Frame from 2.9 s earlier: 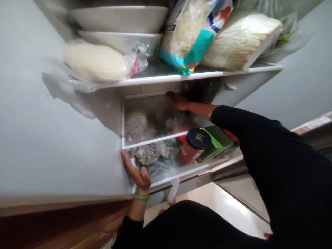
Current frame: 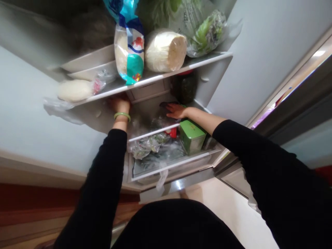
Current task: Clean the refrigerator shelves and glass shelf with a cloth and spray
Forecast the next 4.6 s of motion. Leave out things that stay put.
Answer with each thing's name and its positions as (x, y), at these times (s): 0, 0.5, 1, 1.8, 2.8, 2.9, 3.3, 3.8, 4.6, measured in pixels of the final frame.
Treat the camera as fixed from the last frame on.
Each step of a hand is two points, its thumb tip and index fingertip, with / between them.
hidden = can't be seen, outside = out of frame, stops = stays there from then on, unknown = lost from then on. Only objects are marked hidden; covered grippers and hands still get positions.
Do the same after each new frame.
dark cleaning cloth with green patch: (165, 106) (165, 105) (176, 117) (167, 107) (168, 106) (168, 104) (167, 106) stops
green rectangular tin: (192, 136) (192, 134) (148, 127) (118, 108) stops
large pickle jar with red lid: (201, 134) (201, 134) (201, 134) (201, 134) (201, 134) (205, 132) (201, 136) (157, 156) (122, 116)

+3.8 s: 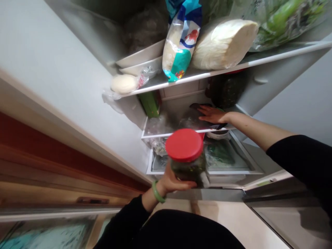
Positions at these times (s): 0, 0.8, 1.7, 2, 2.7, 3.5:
dark cleaning cloth with green patch: (202, 109) (199, 108) (200, 109) (200, 109) (215, 120) (188, 115)
large pickle jar with red lid: (187, 159) (154, 111) (146, 109) stops
left hand: (199, 187)/(193, 163) (163, 119)/(144, 106) (155, 117)/(132, 107) (157, 118)/(134, 107) stops
right hand: (198, 118)/(196, 109) (197, 117)/(197, 109) (198, 118)/(196, 109) (199, 118)/(197, 110) (201, 120)/(200, 114) (186, 93)/(187, 100)

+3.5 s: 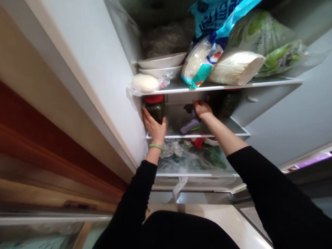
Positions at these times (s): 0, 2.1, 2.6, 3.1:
dark cleaning cloth with green patch: (191, 120) (181, 116) (206, 120) (235, 126)
left hand: (163, 119)/(143, 108) (164, 118)/(148, 108) (162, 120)/(152, 111) unknown
right hand: (192, 101)/(191, 107) (172, 122)/(169, 117) unknown

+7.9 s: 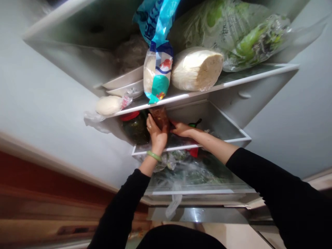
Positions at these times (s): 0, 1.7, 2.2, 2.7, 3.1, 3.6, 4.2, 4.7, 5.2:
dark cleaning cloth with green patch: hidden (194, 108) (218, 112) (208, 104) (189, 131) (184, 145) (182, 145) (244, 157) (215, 112)
clear jar of brown nuts with black lid: (160, 118) (151, 117) stops
left hand: (165, 126)/(151, 113) (169, 140)/(168, 130) (169, 140)/(167, 130) (170, 140)/(168, 129) (168, 140)/(167, 128) (168, 139)/(166, 127) (169, 139)/(166, 127) stops

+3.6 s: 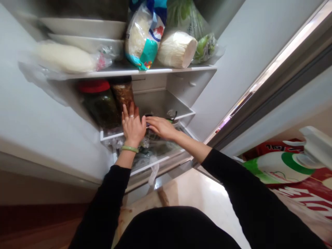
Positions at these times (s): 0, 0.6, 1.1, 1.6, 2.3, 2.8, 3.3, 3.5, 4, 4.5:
dark cleaning cloth with green patch: (157, 122) (155, 122) (193, 124) (172, 98) (181, 91) (188, 86) (183, 90) (186, 91) (192, 81) (201, 89)
right hand: (148, 126)/(142, 121) (155, 127)/(148, 122) (197, 115)/(191, 108) (171, 100)/(169, 100) unknown

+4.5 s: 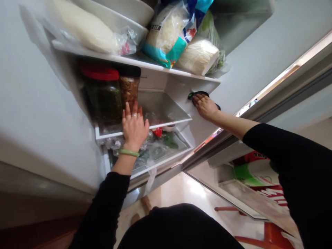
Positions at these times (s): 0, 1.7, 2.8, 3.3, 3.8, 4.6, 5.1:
dark cleaning cloth with green patch: (201, 98) (177, 82) hidden hidden (161, 92) (173, 103) (166, 97)
right hand: (195, 104)/(190, 99) (175, 82)/(171, 81) unknown

